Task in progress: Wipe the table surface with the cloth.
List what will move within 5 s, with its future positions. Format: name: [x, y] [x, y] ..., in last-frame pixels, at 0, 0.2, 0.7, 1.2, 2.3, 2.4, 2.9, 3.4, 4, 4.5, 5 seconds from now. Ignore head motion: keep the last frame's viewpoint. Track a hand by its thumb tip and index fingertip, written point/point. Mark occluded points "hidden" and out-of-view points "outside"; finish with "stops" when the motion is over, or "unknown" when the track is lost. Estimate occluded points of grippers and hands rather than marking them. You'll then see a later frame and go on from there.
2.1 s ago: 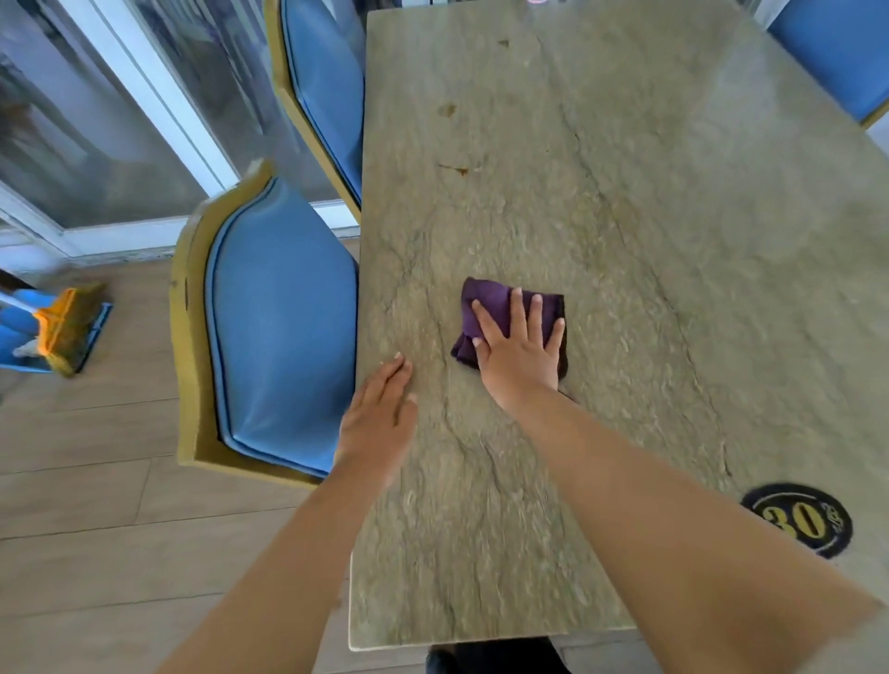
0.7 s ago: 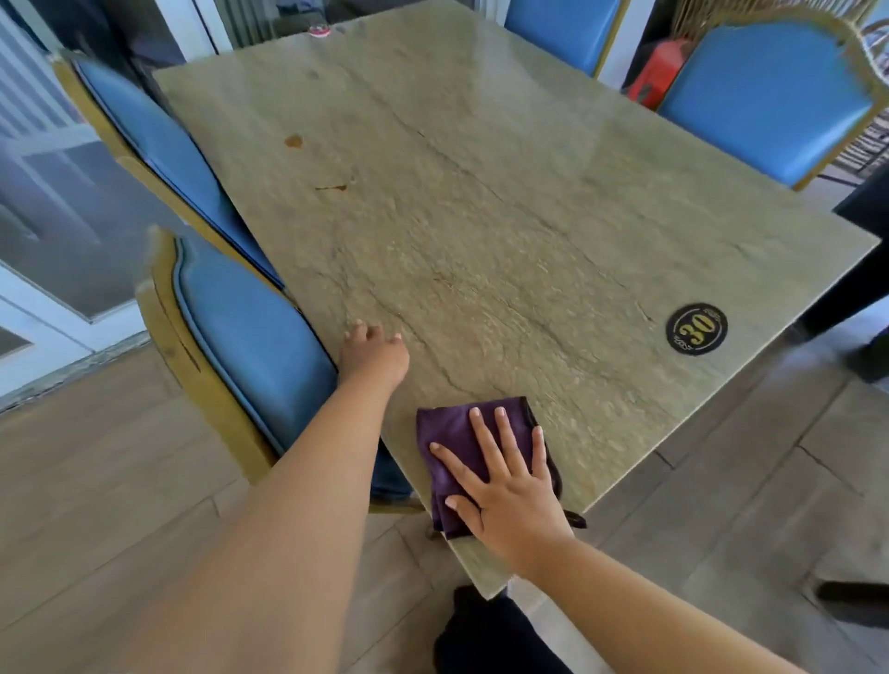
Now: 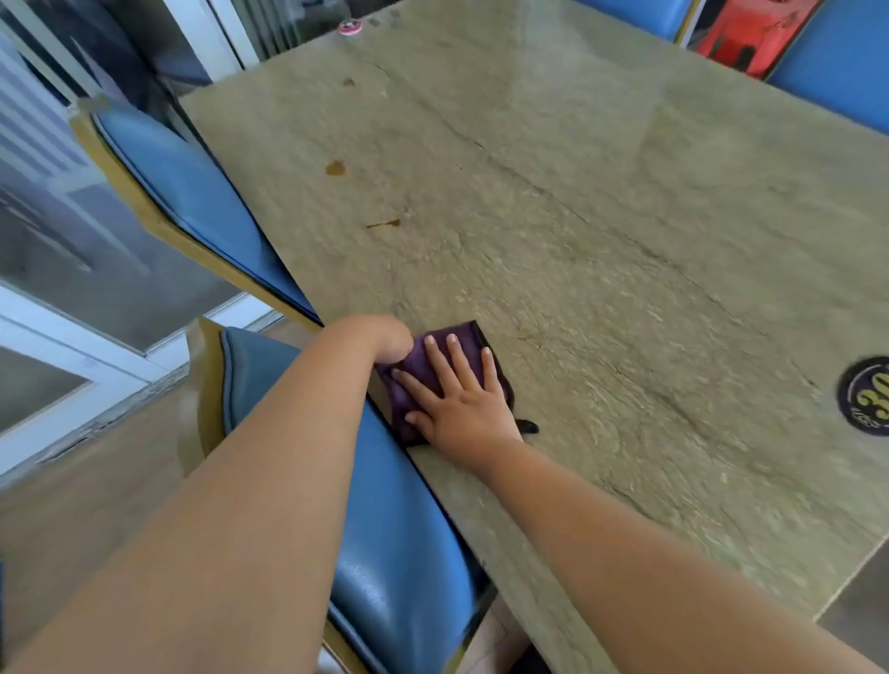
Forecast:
purple cloth: [444, 384] [487, 458] [431, 408] [540, 346] [484, 265] [495, 279] [606, 191] [511, 162] [503, 159] [513, 119] [451, 192]
left hand: [396, 345]/[386, 339] [376, 365]/[393, 331] [384, 322]/[412, 303] [430, 303]/[462, 257] [405, 224]/[428, 224] [419, 190]/[441, 187] [448, 167]/[459, 145] [442, 158]/[453, 138] [435, 147]/[452, 131] [433, 146]/[451, 129] [425, 136]/[446, 132]
right hand: [409, 411]/[399, 372] [457, 499]/[443, 449] [392, 438]/[414, 382] [504, 325]/[568, 311] [468, 269]/[501, 239] [473, 274]/[518, 255] [587, 172]/[628, 170] [493, 169]/[510, 151] [504, 173]/[505, 145] [498, 130]/[493, 104] [458, 210]/[439, 189]

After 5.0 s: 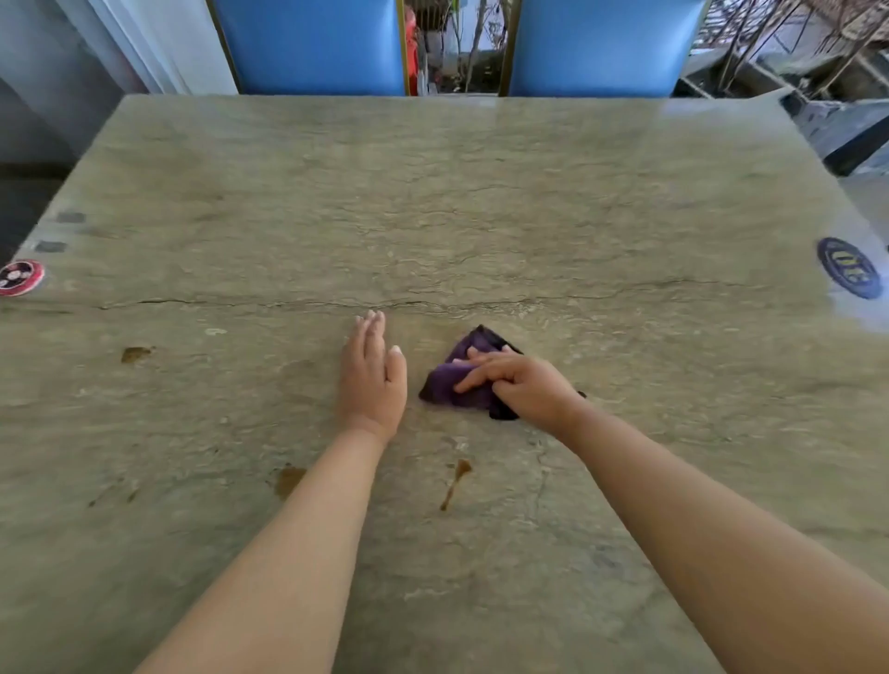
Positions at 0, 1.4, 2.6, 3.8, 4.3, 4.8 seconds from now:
purple cloth: [475, 375] [515, 366] [344, 416] [239, 393] [257, 351] [248, 257]
left hand: [390, 344]/[376, 314] [400, 439]/[385, 385] [268, 394]/[282, 363] [201, 343]/[222, 320] [214, 360]/[233, 316] [271, 263]/[258, 226]
right hand: [504, 386]/[459, 383] [500, 383]/[489, 337] [321, 439]/[309, 385] [258, 406]/[217, 382] [310, 385]/[328, 350] [312, 312]/[333, 281]

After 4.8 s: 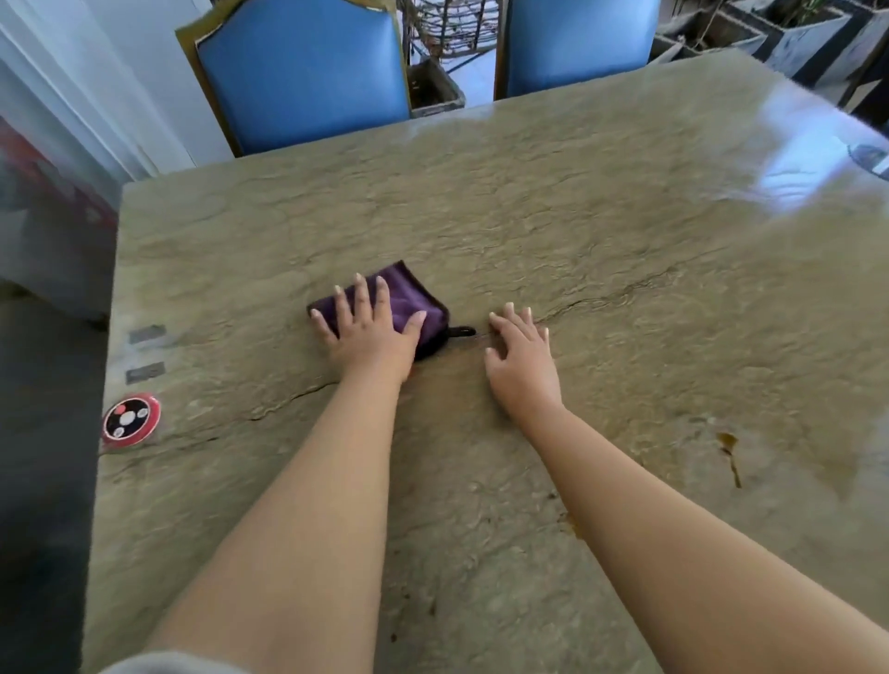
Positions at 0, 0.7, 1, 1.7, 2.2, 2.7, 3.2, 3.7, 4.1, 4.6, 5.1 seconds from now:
purple cloth: [385, 313] [301, 365] [221, 362] [410, 286] [314, 400] [247, 453] [366, 384] [312, 433] [380, 533] [317, 448] [223, 547]
left hand: [421, 310]/[380, 278] [331, 374]/[315, 337] [249, 362]/[222, 329] [435, 295]/[430, 257] [343, 411]/[327, 370] [273, 460]/[251, 419] [401, 387]/[382, 350] [344, 431]/[315, 397] [408, 552]/[385, 482] outside outside
right hand: [491, 346]/[491, 309] [392, 347]/[406, 308] [373, 373]/[376, 339] [458, 330]/[474, 299] [417, 372]/[412, 335] [398, 453]/[388, 405] [482, 425]/[451, 372] [472, 427]/[449, 371] [440, 482]/[432, 418] [243, 498]/[267, 419] [242, 565]/[179, 570]

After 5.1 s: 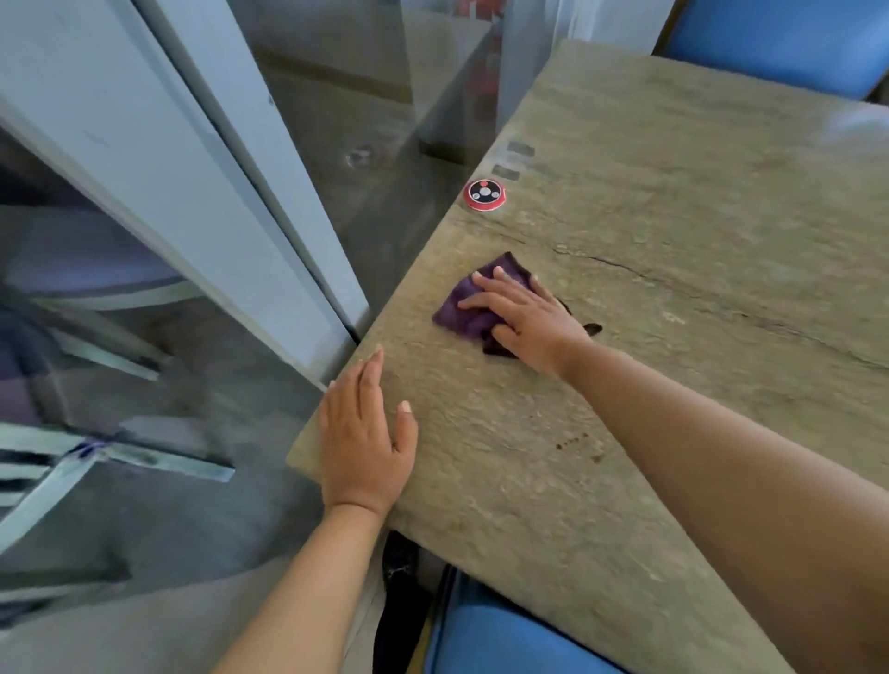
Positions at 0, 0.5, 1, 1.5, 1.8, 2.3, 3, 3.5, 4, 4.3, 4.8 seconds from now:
purple cloth: [495, 306] [455, 382] [503, 445] [568, 469] [661, 508] [721, 600] [760, 615] [824, 648] [870, 644] outside outside
left hand: [401, 399]/[377, 352] [355, 408]/[351, 377] [446, 400]/[444, 365] [496, 405]/[492, 364] [571, 418]/[572, 371] [683, 444]/[660, 404] [722, 464]/[692, 414] [800, 507]/[756, 455] [848, 532]/[821, 488] [808, 546]/[796, 485] [829, 547]/[797, 480]
right hand: [496, 326]/[465, 297] [454, 409]/[416, 376] [475, 488]/[448, 437] [508, 503]/[510, 429] [633, 569]/[609, 481] outside/[669, 561] outside/[710, 570] outside/[756, 578] [778, 653]/[810, 567] outside/[837, 619] outside/[825, 622]

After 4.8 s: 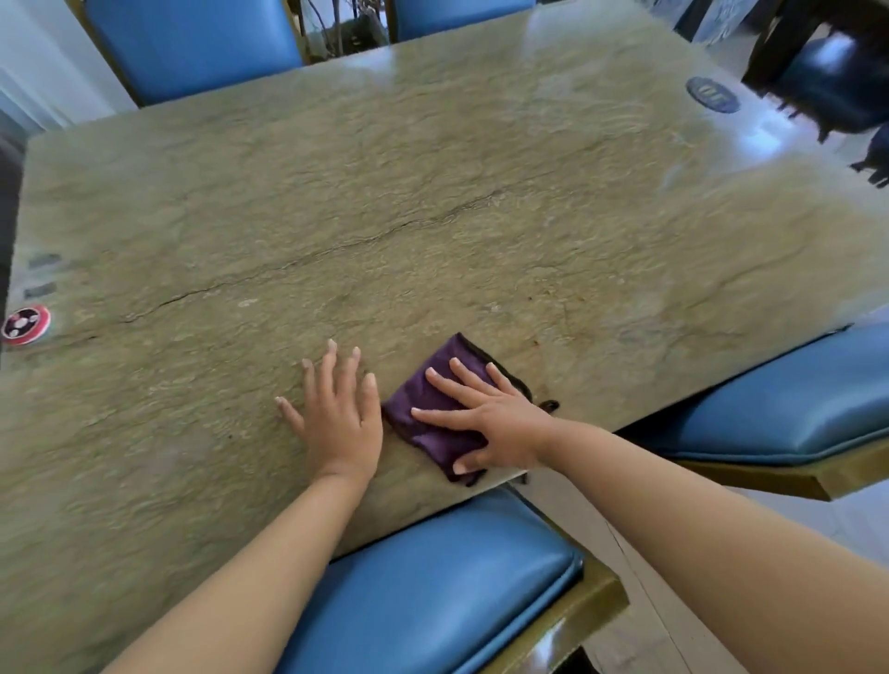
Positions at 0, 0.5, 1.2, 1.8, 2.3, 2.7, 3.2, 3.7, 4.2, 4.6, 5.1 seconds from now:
purple cloth: [456, 406] [454, 345] [523, 379] [332, 361] [440, 341] [534, 355] [546, 273] [528, 271] [593, 339] [588, 341] [602, 430]
left hand: [372, 373]/[358, 344] [478, 348]/[454, 300] [530, 379]/[555, 356] [357, 355]/[346, 329] [467, 357]/[477, 321] [558, 385]/[573, 347] [579, 279]/[582, 251] [557, 277]/[561, 248] [611, 351]/[624, 311] [499, 351]/[486, 313] [505, 349]/[488, 314]
right hand: [453, 462]/[416, 410] [593, 308]/[634, 260] [592, 305]/[619, 256] [559, 328]/[596, 298] [615, 326]/[637, 289] [613, 330]/[631, 282] [637, 326]/[632, 282] [661, 327]/[658, 278] [675, 321]/[652, 286] [554, 358]/[563, 312] [617, 402]/[577, 405]

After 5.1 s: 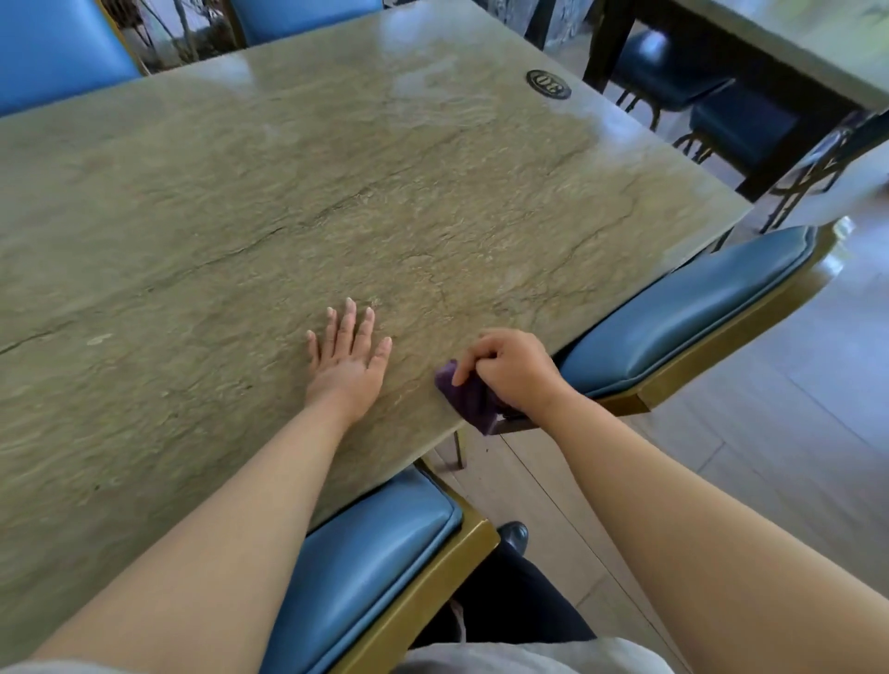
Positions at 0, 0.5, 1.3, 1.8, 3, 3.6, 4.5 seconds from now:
purple cloth: [479, 395] [420, 314] [307, 451] [464, 433] [485, 349] [474, 277] [339, 319]
left hand: [386, 338]/[368, 308] [246, 388]/[193, 373] [226, 392]/[201, 378] [408, 359]/[386, 323] [412, 335]/[397, 298] [412, 324]/[399, 278] [213, 389]/[179, 366]
right hand: [489, 367]/[453, 376] [393, 331]/[392, 286] [326, 454]/[271, 488] [488, 429]/[450, 454] [462, 361]/[468, 320] [439, 280]/[444, 245] [314, 335]/[302, 300]

